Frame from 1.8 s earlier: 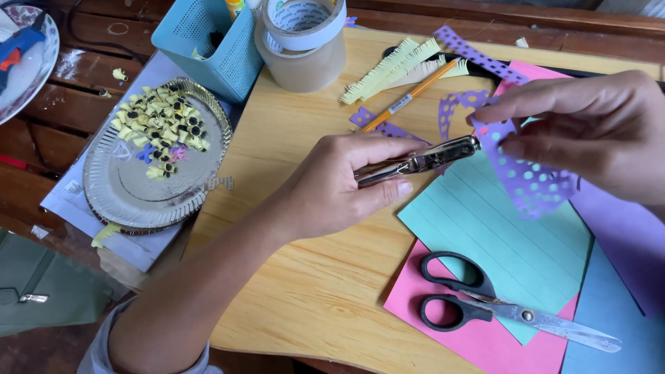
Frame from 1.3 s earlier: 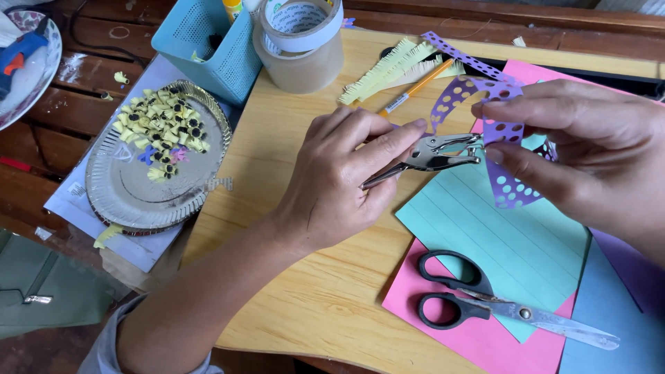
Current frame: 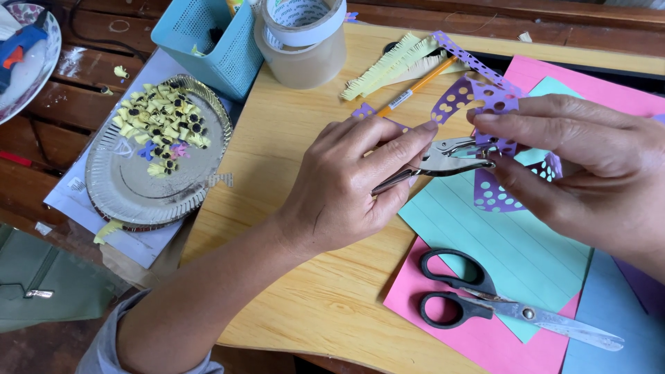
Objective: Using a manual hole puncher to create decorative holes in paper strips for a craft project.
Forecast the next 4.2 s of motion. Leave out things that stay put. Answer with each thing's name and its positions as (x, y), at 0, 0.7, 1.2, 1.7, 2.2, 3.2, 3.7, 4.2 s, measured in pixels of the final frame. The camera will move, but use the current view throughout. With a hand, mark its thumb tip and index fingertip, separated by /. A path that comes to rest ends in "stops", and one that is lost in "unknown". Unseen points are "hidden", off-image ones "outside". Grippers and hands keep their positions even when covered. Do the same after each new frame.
metal hole puncher: (439, 159) (437, 160) (438, 157) (433, 152) (432, 155) (401, 127) (402, 135) (409, 143)
perforated purple paper strip: (497, 130) (495, 130) (495, 129) (497, 124) (500, 116) (558, 135) (561, 178) (561, 178)
left hand: (414, 161)/(432, 129) (406, 157)/(425, 143) (396, 163)/(415, 157) (370, 161)/(417, 140) (376, 166)/(417, 136) (369, 150)/(393, 107) (388, 157)/(391, 125) (394, 166)/(399, 137)
right hand: (491, 148)/(486, 117) (485, 161)/(487, 121) (480, 162)/(484, 115) (485, 166)/(494, 81) (489, 155)/(510, 57) (612, 163)/(539, 113) unknown

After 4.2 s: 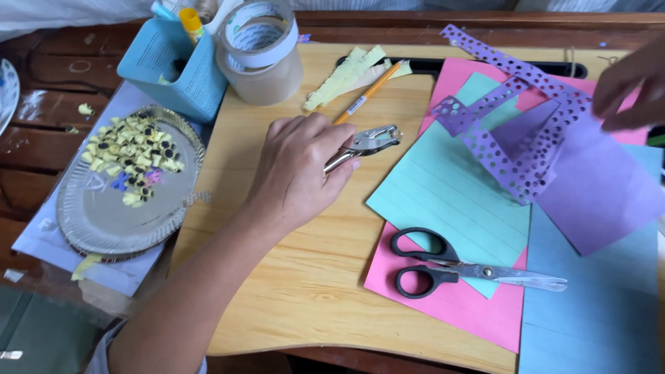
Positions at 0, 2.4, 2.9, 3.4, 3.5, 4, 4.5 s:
perforated purple paper strip: (499, 161) hidden hidden (440, 183) (437, 177) (429, 189) (424, 187)
purple paper sheet: (582, 171) hidden hidden (559, 76) (516, 81) (494, 120) (497, 128)
left hand: (354, 164)/(354, 138) (357, 171)/(362, 147) (353, 171)/(359, 145) (339, 164)/(355, 130) (335, 162)/(352, 132) (332, 155)/(353, 114) (337, 149)/(355, 113)

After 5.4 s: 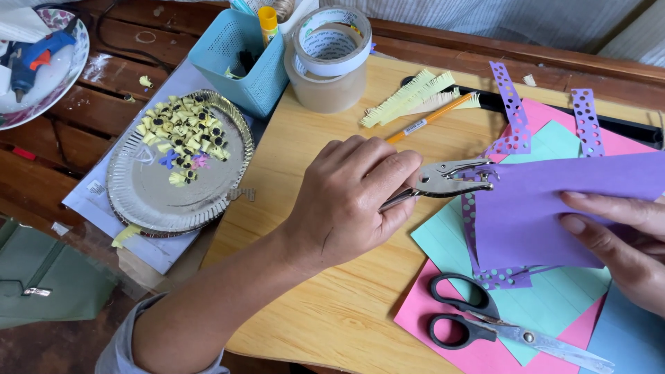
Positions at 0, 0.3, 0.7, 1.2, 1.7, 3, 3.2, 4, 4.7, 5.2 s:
metal hole puncher: (436, 180) (436, 180) (435, 180) (436, 178) (435, 173) (437, 174) (422, 155) (436, 189) (433, 184) (438, 196)
purple paper sheet: (561, 211) (558, 213) (559, 213) (560, 212) (560, 209) (567, 205) (577, 201) (585, 249) stops
left hand: (400, 183)/(406, 182) (402, 185)/(403, 186) (399, 184)/(403, 185) (389, 182)/(417, 167) (388, 183)/(419, 160) (424, 199)/(444, 169) (413, 183)/(423, 149) (429, 211)/(414, 221) (428, 207)/(396, 216) (436, 213)/(443, 180)
right hand: (574, 221)/(568, 196) (572, 220)/(568, 197) (570, 221)/(565, 199) (570, 217)/(567, 195) (576, 219)/(574, 195) (573, 222)/(565, 191) (587, 217)/(579, 186) (601, 190)/(587, 154) (482, 183)/(490, 142) (472, 189)/(473, 155)

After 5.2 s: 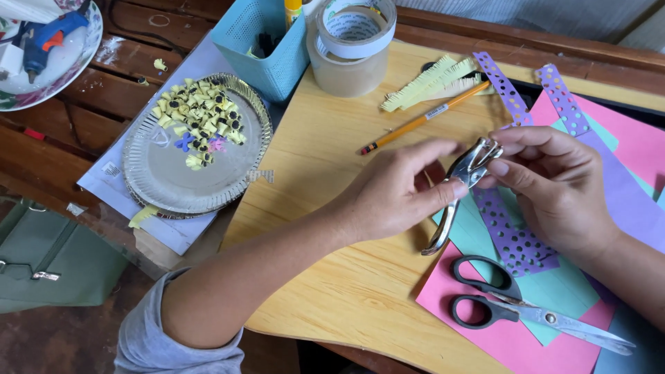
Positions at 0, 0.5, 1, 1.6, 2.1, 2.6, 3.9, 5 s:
metal hole puncher: (462, 177) (454, 184) (466, 178) (463, 180) (457, 179) (439, 181) (394, 181) (392, 188)
left hand: (464, 191)/(470, 160) (461, 189)/(485, 141) (458, 213)/(468, 190) (453, 210)/(482, 167) (453, 208)/(482, 164) (440, 204)/(473, 163) (340, 182)/(376, 194) (379, 187)/(420, 176)
right hand: (496, 170)/(497, 137) (486, 184)/(488, 163) (524, 173)/(522, 156) (518, 178)/(516, 159) (509, 173)/(504, 157) (488, 179)/(484, 151) (425, 195)/(418, 171) (444, 173)/(436, 172)

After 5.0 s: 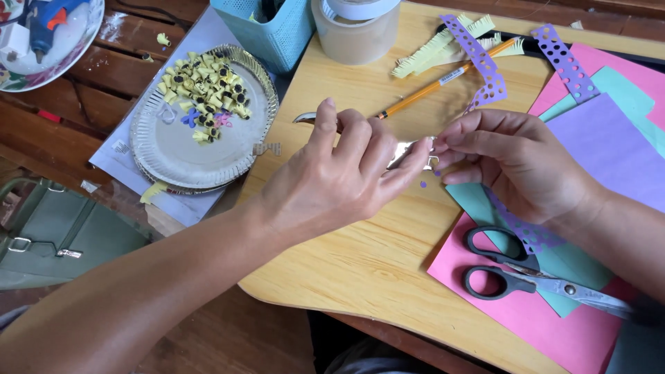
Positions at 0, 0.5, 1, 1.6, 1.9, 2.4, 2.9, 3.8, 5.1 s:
metal hole puncher: (400, 155) (401, 154) (400, 159) (399, 148) (402, 163) (399, 160) (398, 146) hidden (425, 123)
left hand: (385, 152)/(429, 138) (388, 156)/(431, 139) (392, 152)/(435, 146) (386, 142)/(437, 141) (393, 156)/(433, 156) (392, 153)/(430, 154) (391, 176)/(422, 120) (430, 174)/(442, 154) (378, 110)/(434, 119)
right hand: (455, 139)/(447, 139) (461, 176)/(429, 140) (440, 185)/(431, 157) (447, 178)/(444, 133) (451, 173)/(466, 98) (468, 166)/(485, 81) (481, 144)/(489, 98) (448, 172)/(470, 80) (481, 156)/(515, 38)

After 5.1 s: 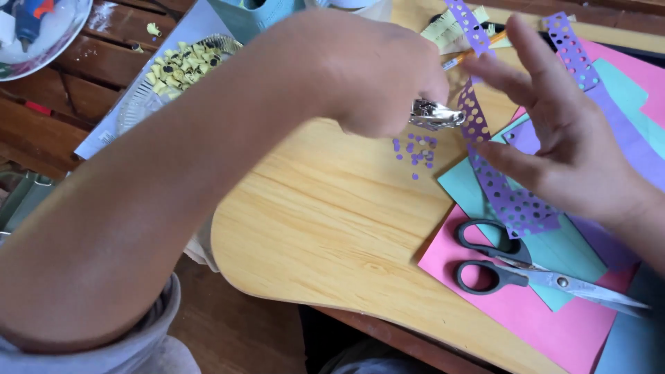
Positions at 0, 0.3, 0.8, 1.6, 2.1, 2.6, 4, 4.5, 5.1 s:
metal hole puncher: (424, 113) (420, 105) (414, 121) (399, 137) (415, 96) (396, 48) (369, 40) (372, 41) (371, 46)
left hand: (376, 98)/(434, 110) (373, 122)/(423, 129) (394, 121)/(442, 107) (379, 101)/(435, 136) (402, 87)/(434, 80) (405, 78)/(397, 9) (380, 62)/outside (382, 67)/(371, 3) (381, 68)/(372, 4)
right hand: (482, 148)/(520, 22) (480, 139)/(494, 57) (492, 121)/(492, 68) (482, 167)/(514, 64) (472, 152)/(451, 137) (459, 151)/(432, 137) (449, 146)/(458, 153) (481, 126)/(473, 131) (445, 151)/(443, 157)

